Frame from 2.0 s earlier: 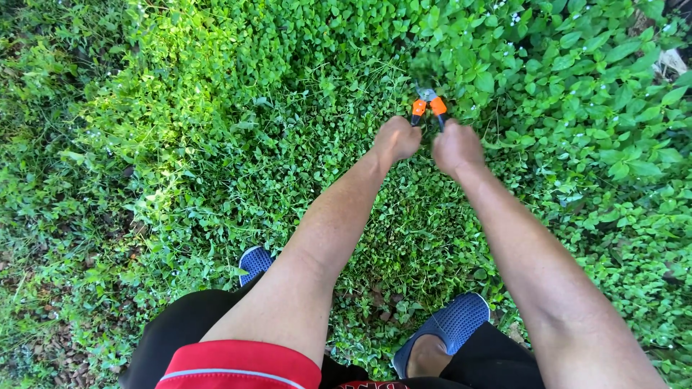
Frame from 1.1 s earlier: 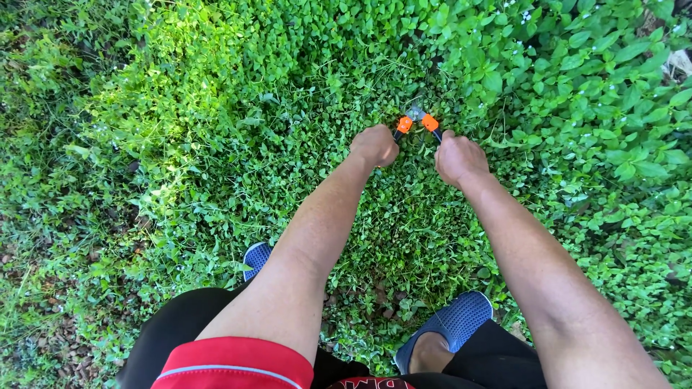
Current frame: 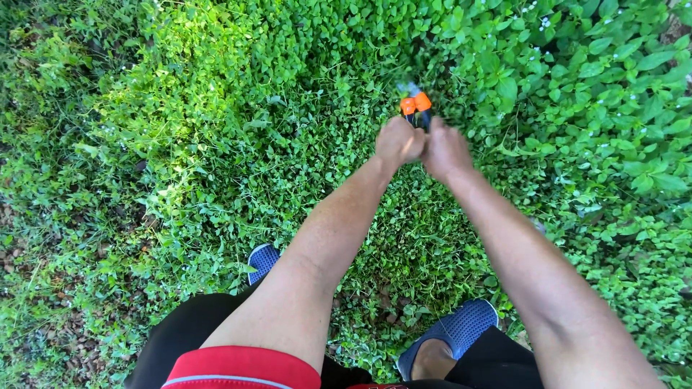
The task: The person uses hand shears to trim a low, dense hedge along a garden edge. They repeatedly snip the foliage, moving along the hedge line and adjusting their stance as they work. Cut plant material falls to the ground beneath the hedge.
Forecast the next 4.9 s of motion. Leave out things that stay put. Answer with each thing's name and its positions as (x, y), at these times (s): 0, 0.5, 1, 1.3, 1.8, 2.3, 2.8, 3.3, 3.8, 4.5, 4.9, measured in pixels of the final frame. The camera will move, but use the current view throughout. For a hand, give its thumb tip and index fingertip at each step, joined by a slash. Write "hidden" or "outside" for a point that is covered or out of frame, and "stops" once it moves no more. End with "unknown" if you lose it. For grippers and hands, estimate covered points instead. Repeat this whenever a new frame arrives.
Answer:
orange and black hand shears: (415, 104) (405, 107) (392, 100) (446, 132) (484, 146) (497, 144) (488, 132) (491, 120) (472, 136) (502, 125) (498, 116)
left hand: (421, 138)/(418, 141) (386, 144)/(378, 145) (397, 133)/(393, 139) (410, 156)/(403, 154) (445, 171)/(440, 167) (462, 164)/(454, 157) (480, 166)/(467, 167) (458, 149)/(443, 145) (462, 167)/(452, 169) (470, 160)/(459, 159) (470, 153)/(458, 153)
right hand: (417, 147)/(428, 139) (436, 141)/(440, 131) (404, 143)/(412, 126) (462, 171)/(469, 169) (497, 189)/(510, 166) (511, 185)/(517, 181) (468, 183)/(485, 172) (514, 168)/(520, 152) (458, 183)/(468, 180) (525, 172)/(532, 165) (521, 163)/(531, 150)

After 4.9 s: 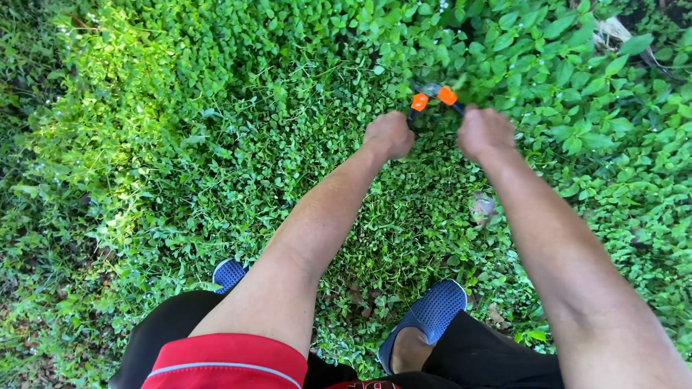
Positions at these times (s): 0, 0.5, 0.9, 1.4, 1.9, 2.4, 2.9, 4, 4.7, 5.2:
orange and black hand shears: (432, 97) (431, 116) (411, 100) (398, 113) (397, 82) (395, 104) (391, 68) (436, 73) (436, 105) (442, 131)
left hand: (411, 137)/(403, 139) (408, 155)/(403, 147) (395, 142)/(388, 138) (385, 154)/(376, 143) (376, 124)/(371, 120) (371, 136)/(363, 130) (364, 106)/(354, 103) (408, 115)/(405, 115) (410, 137)/(397, 136) (412, 157)/(402, 162)
right hand: (461, 140)/(470, 126) (456, 158)/(460, 150) (445, 134)/(445, 123) (425, 161)/(429, 145) (426, 130)/(430, 121) (411, 149)/(420, 145) (417, 110)/(417, 107) (461, 120)/(460, 114) (459, 154)/(464, 142) (470, 162)/(477, 164)

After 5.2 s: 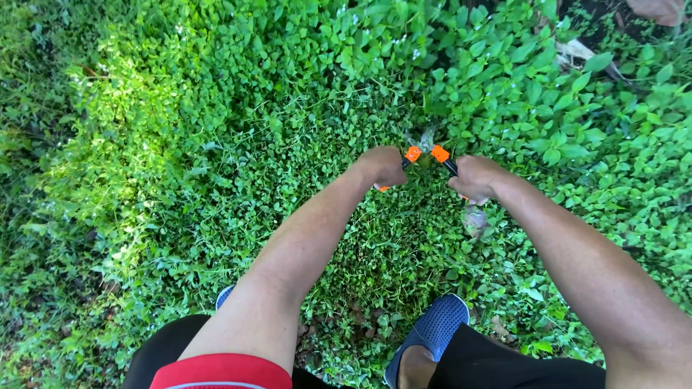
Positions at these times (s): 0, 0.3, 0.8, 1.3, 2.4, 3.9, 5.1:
orange and black hand shears: (426, 151) (426, 159) (401, 162) (423, 166) (425, 285) (437, 274) (439, 250)
left hand: (400, 177)/(390, 182) (403, 186)/(393, 185) (374, 191)/(370, 183) (384, 188)/(380, 180) (384, 295)/(380, 285) (418, 298)/(409, 290) (413, 268)/(401, 259)
right hand: (455, 178)/(462, 180) (447, 189)/(458, 186) (398, 206)/(414, 198) (428, 208)/(441, 206) (421, 338)/(434, 333) (419, 309)/(426, 306) (434, 295)/(436, 293)

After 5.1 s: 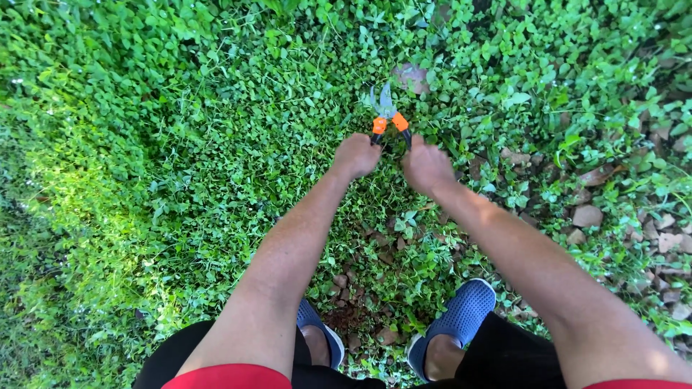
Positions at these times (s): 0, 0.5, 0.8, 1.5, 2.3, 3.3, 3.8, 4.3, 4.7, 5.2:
orange and black hand shears: (388, 121) (405, 126) (400, 135) (453, 113) (475, 110) (483, 86) (483, 73) (516, 67) (538, 79) (504, 68)
left hand: (381, 155)/(372, 158) (386, 157)/(378, 160) (397, 164)/(397, 170) (428, 144)/(420, 144) (445, 141)/(444, 131) (450, 123)/(440, 115) (488, 114)/(482, 122) (501, 113)/(476, 104) (523, 124)/(497, 124) (478, 96)/(467, 94)
right hand: (405, 160)/(411, 159) (429, 159)/(437, 155) (397, 181)/(404, 173) (473, 154)/(481, 145) (491, 151)/(499, 148) (501, 127)/(508, 123) (476, 114)/(482, 113) (537, 114)/(540, 111) (559, 125)/(561, 118) (528, 108)/(526, 103)

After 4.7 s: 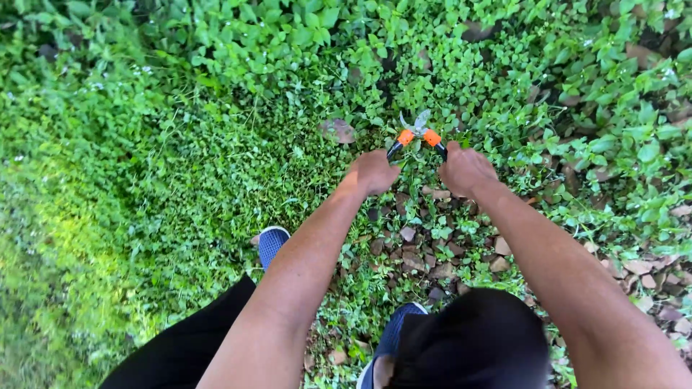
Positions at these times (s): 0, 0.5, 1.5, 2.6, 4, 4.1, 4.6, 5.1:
orange and black hand shears: (418, 135) (407, 118) (414, 106) (436, 156) (429, 135) (439, 124) (441, 143) (439, 137)
left hand: (400, 178)/(389, 174) (384, 146)/(382, 141) (388, 130)/(387, 133) (410, 183)/(407, 182) (424, 167)/(413, 170) (434, 159)/(426, 161) (415, 166)/(408, 165) (418, 165)/(413, 163)
right hand: (444, 172)/(450, 164) (431, 153)/(434, 146) (428, 140)/(429, 140) (449, 188)/(456, 187) (417, 167)/(425, 167) (423, 156)/(433, 156) (449, 172)/(454, 175) (440, 171)/(445, 172)

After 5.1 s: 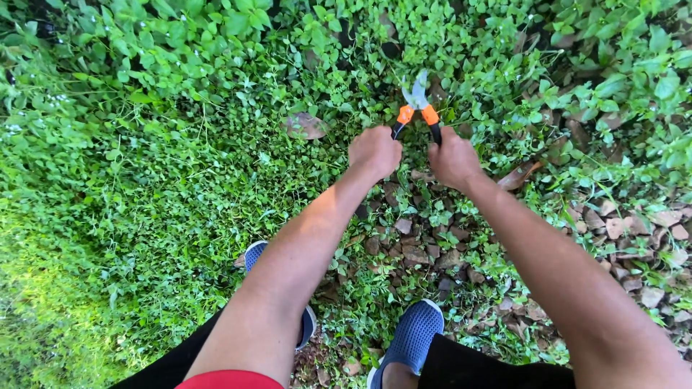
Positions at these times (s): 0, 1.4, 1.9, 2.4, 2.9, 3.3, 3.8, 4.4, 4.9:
orange and black hand shears: (417, 112) (460, 138) (460, 113) (464, 136) (473, 116) (467, 127) (493, 112) (509, 140) (507, 118)
left hand: (398, 149)/(393, 148) (426, 162)/(417, 156) (446, 145)/(431, 139) (434, 167)/(422, 158) (463, 154)/(451, 151) (434, 156)/(425, 152) (469, 139)/(462, 140) (475, 165)/(465, 161) (504, 158)/(486, 159)
right hand: (425, 152)/(431, 151) (469, 178)/(474, 175) (457, 156)/(460, 151) (479, 178)/(485, 174) (457, 156)/(462, 160) (475, 171)/(481, 167) (478, 154)/(480, 157) (518, 183)/(523, 182) (491, 156)/(491, 162)

